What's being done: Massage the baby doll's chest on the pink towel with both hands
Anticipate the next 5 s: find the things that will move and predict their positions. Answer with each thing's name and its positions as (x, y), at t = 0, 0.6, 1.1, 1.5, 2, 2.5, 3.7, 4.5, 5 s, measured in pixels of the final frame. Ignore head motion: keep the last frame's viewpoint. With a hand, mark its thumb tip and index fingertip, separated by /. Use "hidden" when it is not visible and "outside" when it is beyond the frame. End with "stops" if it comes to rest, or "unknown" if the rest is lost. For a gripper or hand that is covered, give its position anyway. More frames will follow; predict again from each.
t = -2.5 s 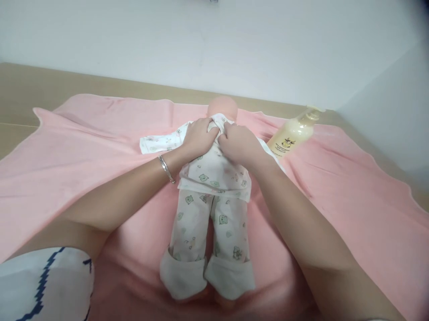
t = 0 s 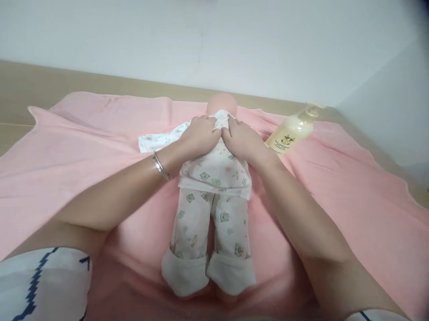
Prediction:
left hand: (214, 130)/(217, 134) (215, 130)/(215, 135) (214, 124)/(213, 135) (214, 124)/(214, 129) (214, 124)/(213, 129) (215, 128)/(213, 131) (213, 122)/(215, 134) (217, 128)/(217, 134) (215, 122)/(213, 134)
right hand: (225, 128)/(225, 125) (225, 125)/(224, 129) (227, 134)/(222, 141) (226, 124)/(224, 129) (225, 124)/(225, 128) (225, 125)/(224, 129) (222, 131)/(224, 132) (228, 122)/(226, 129) (230, 142)/(224, 147)

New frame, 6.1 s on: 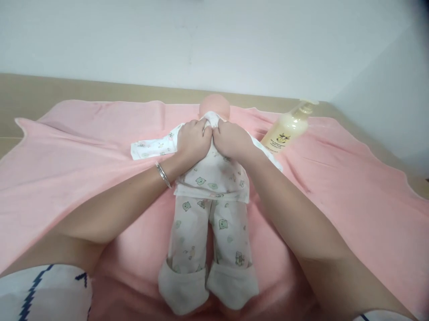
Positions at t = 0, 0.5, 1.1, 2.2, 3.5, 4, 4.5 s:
left hand: (205, 128)/(209, 128) (208, 128)/(210, 129) (207, 127)/(203, 114) (205, 127)/(207, 122) (275, 67)/(278, 96) (289, 57)/(307, 74) (271, 56)/(284, 76)
right hand: (218, 129)/(218, 133) (219, 125)/(218, 138) (226, 116)/(216, 101) (221, 129)/(217, 115) (309, 71)/(324, 42) (292, 78)/(291, 93) (281, 81)/(285, 104)

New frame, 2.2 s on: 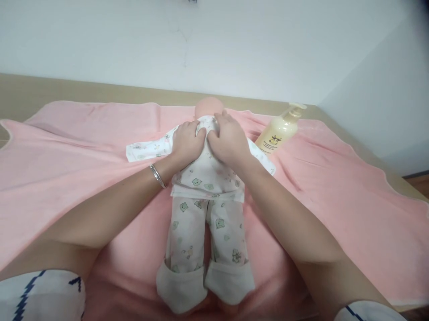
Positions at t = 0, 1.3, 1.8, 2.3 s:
left hand: (201, 129)/(202, 124) (265, 74)/(269, 100) (278, 65)/(295, 81) (261, 64)/(274, 82)
right hand: (216, 131)/(212, 117) (296, 78)/(309, 52) (282, 83)/(281, 97) (272, 87)/(276, 108)

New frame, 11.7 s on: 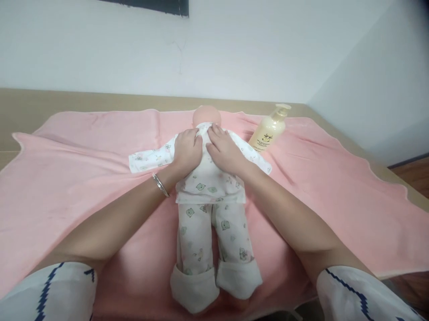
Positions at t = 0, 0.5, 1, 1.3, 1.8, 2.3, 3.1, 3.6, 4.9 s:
left hand: (198, 137)/(202, 133) (199, 135)/(199, 143) (201, 143)/(204, 149) (202, 135)/(201, 145) (203, 141)/(202, 147) (205, 140)/(203, 144) (203, 139)/(201, 135) (205, 141)/(206, 144) (202, 136)/(199, 134)
right hand: (209, 144)/(210, 130) (212, 143)/(220, 142) (214, 136)/(217, 140) (215, 144)/(216, 151) (213, 135)/(215, 140) (212, 138)/(215, 141) (214, 137)/(213, 138) (213, 140)/(215, 142) (210, 135)/(215, 133)

